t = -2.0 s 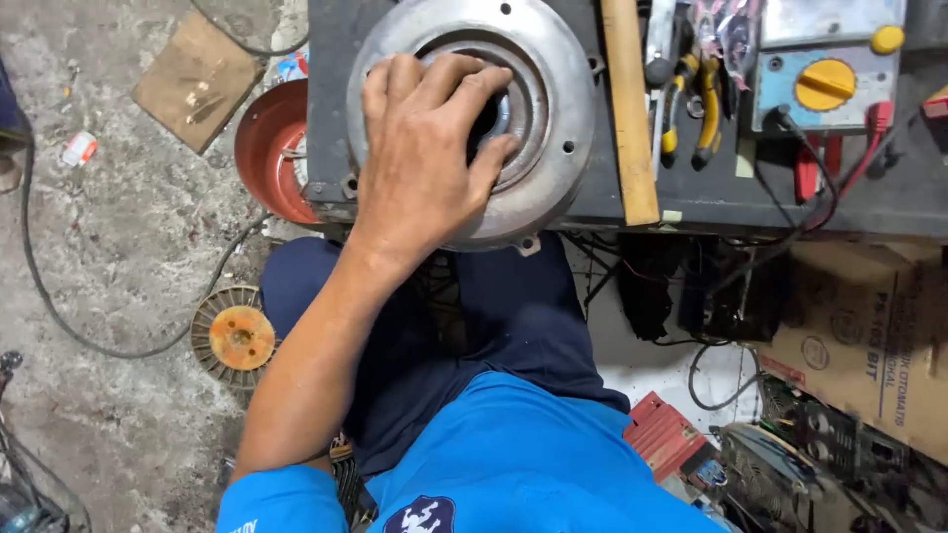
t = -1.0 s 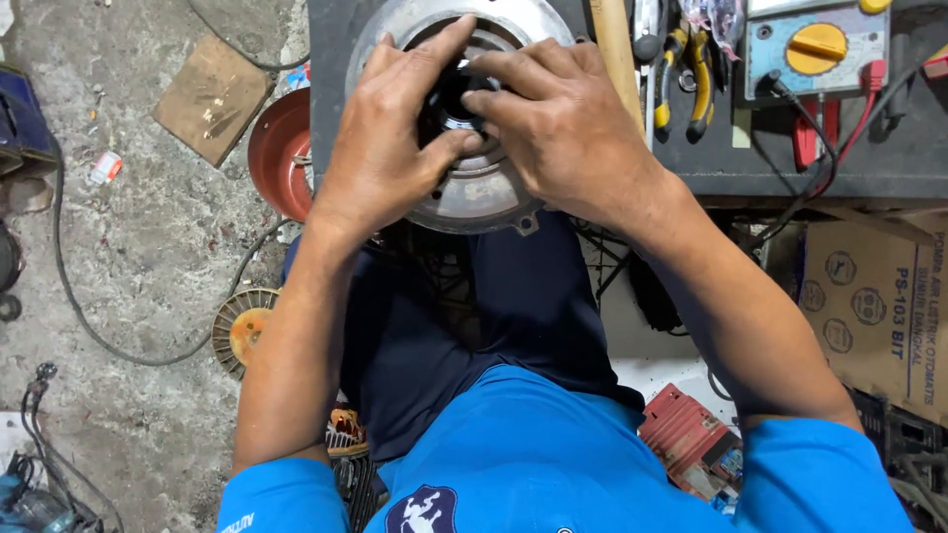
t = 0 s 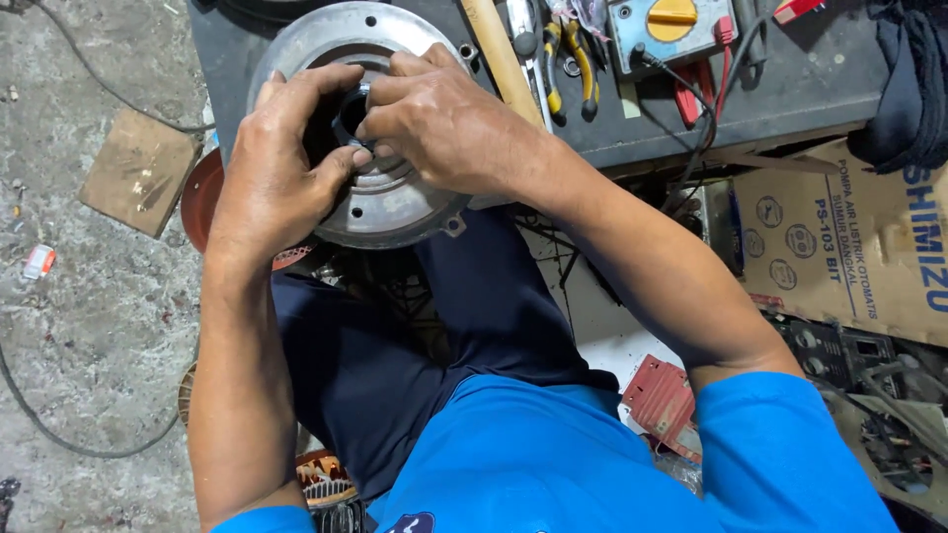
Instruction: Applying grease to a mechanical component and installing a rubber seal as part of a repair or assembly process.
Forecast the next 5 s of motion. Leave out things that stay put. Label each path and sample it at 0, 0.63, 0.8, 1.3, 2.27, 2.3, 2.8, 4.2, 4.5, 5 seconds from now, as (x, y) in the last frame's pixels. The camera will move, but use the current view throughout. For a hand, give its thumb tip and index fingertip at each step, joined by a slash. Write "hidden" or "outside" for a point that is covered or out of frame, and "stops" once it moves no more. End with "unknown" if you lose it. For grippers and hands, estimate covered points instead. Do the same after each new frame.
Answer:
shiny metal and black rubber seal ring: (364, 117) (346, 131) (344, 140) (353, 139) stops
left hand: (357, 164)/(353, 73) (338, 176)/(311, 67) (306, 164)/(302, 107) (334, 147)/(331, 121) (322, 143)/(328, 119) (323, 143)/(328, 119) (326, 143)/(328, 116) (354, 165)/(331, 115) (352, 164)/(333, 118) (357, 172)/(330, 118)
right hand: (383, 146)/(372, 141) (379, 166)/(351, 147) (378, 168)/(347, 146) (368, 181)/(357, 163) (367, 175)/(360, 164) (366, 175)/(359, 164) (343, 185)/(339, 84) (349, 177)/(349, 109) (347, 180)/(348, 109) (360, 179)/(353, 104)

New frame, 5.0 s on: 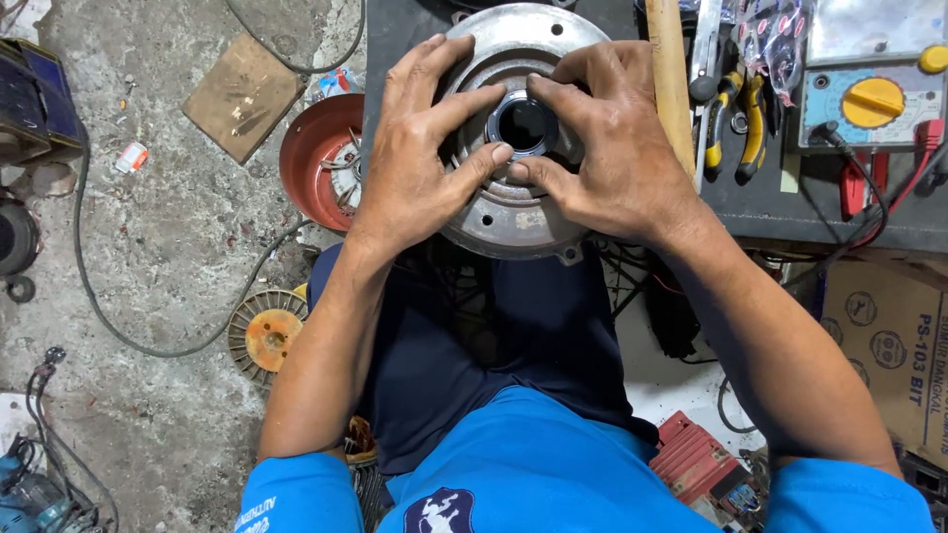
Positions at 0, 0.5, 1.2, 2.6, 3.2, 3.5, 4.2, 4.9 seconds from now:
left hand: (512, 154)/(503, 92) (514, 157)/(512, 99) (527, 123)/(527, 68) (534, 154)/(520, 83) (543, 155)/(523, 87) (535, 156)/(516, 139) (545, 161)/(530, 126) (550, 162)/(538, 120)
right hand: (511, 162)/(531, 84) (507, 163)/(529, 93) (515, 143)/(546, 71) (535, 210)/(539, 137) (698, 183)/(715, 143) (722, 216)/(741, 170) (660, 182)/(694, 134) outside

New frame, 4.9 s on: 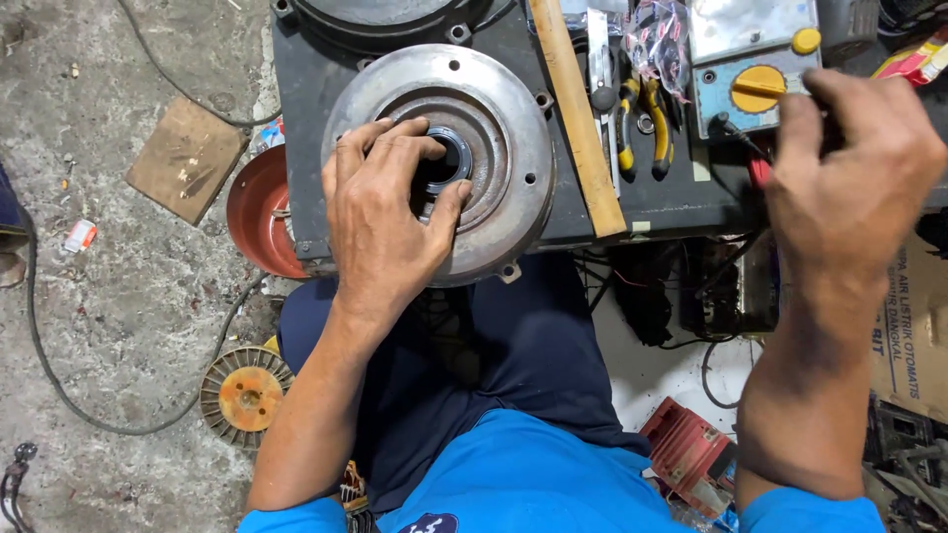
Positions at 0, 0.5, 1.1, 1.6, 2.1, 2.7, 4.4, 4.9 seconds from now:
shiny metal and black rubber seal ring: (438, 160) (433, 162) (433, 162) (426, 148) (429, 139) (447, 133) hidden hidden
yellow plastic spool with ribbed flange: (250, 395) (250, 395) (250, 395) (250, 395) (250, 395) (254, 411) (230, 453) (227, 469)
left hand: (462, 190)/(441, 154) (467, 184)/(413, 129) (458, 184)/(411, 135) (369, 177)/(376, 136) (374, 174)/(380, 138) (260, 390)/(247, 382) (243, 463)/(263, 457) (261, 447)/(281, 438)
right hand: (806, 94)/(818, 62) (859, 143)/(875, 123) (832, 150)/(833, 131) (417, 190)/(414, 173) (412, 175)/(426, 179) (417, 171)/(433, 161) unknown

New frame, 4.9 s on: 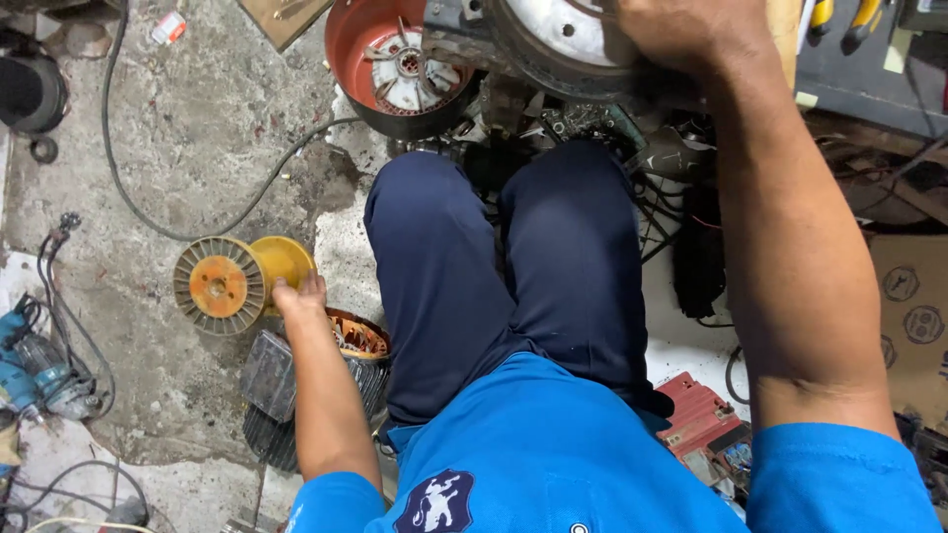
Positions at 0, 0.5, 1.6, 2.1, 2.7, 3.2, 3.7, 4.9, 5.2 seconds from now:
yellow plastic spool with ribbed flange: (241, 281) (235, 278) (210, 280) stops
left hand: (275, 281)/(293, 283) (319, 255)/(312, 250) (354, 228)/(350, 213) (280, 242)/(252, 220) (313, 154)/(279, 109) (486, 125)/(484, 70) outside outside outside

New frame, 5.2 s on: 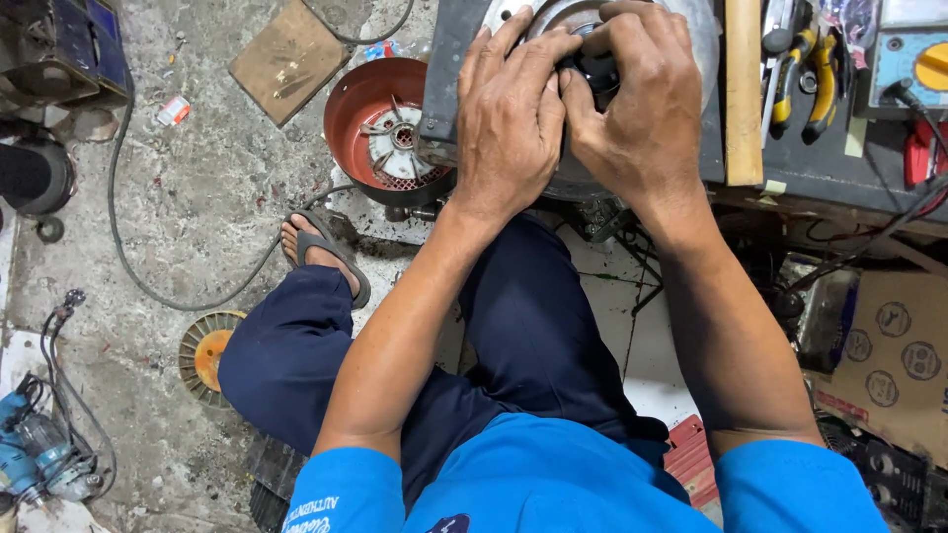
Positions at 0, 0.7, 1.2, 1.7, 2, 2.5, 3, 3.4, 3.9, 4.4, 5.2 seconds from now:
left hand: (555, 82)/(576, 36) (555, 84)/(576, 50) (554, 80)/(569, 22) (570, 77)/(576, 16) (546, 91)/(562, 13) (545, 91)/(560, 15) (543, 89)/(556, 13) (541, 93)/(555, 14) (539, 93)/(551, 13) stops
right hand: (572, 71)/(587, 55) (592, 59)/(591, 53) (572, 66)/(591, 49) (581, 70)/(586, 70) (575, 80)/(581, 68) (587, 93)/(582, 67) (591, 99)/(579, 71) (585, 99)/(580, 74) (583, 102)/(581, 74) (578, 95)/(581, 70) (585, 97)/(606, 22)

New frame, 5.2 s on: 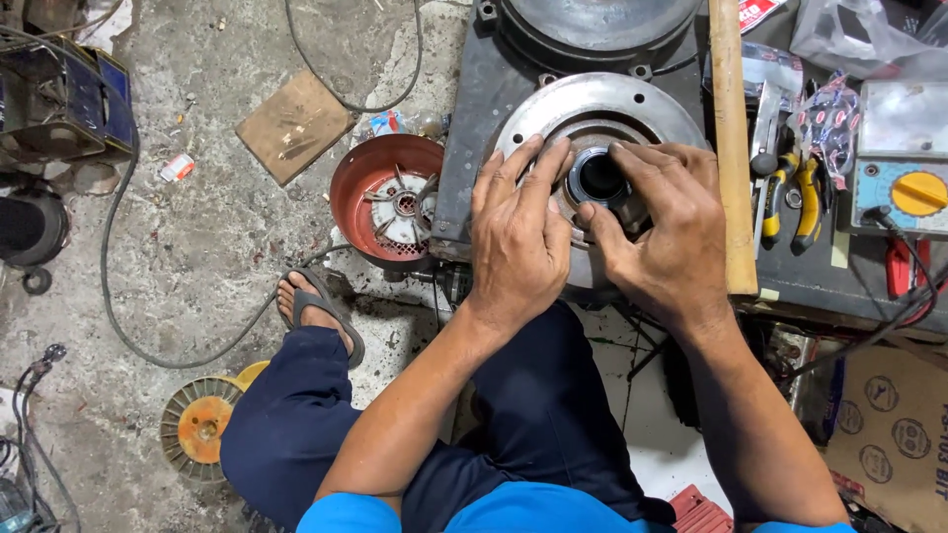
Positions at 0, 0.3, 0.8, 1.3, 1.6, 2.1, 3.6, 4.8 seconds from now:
left hand: (552, 208)/(560, 141) (552, 208)/(561, 140) (552, 210)/(562, 140) (550, 206)/(559, 140) (552, 207)/(565, 141) (554, 208)/(566, 144) (604, 218)/(595, 147) (595, 208)/(595, 151)
right hand: (594, 212)/(614, 150) (590, 214)/(602, 172) (587, 212)/(600, 187) (591, 213)/(600, 185) (587, 210)/(600, 185) (594, 213)/(605, 193) (636, 203)/(625, 180) (642, 228)/(615, 194)

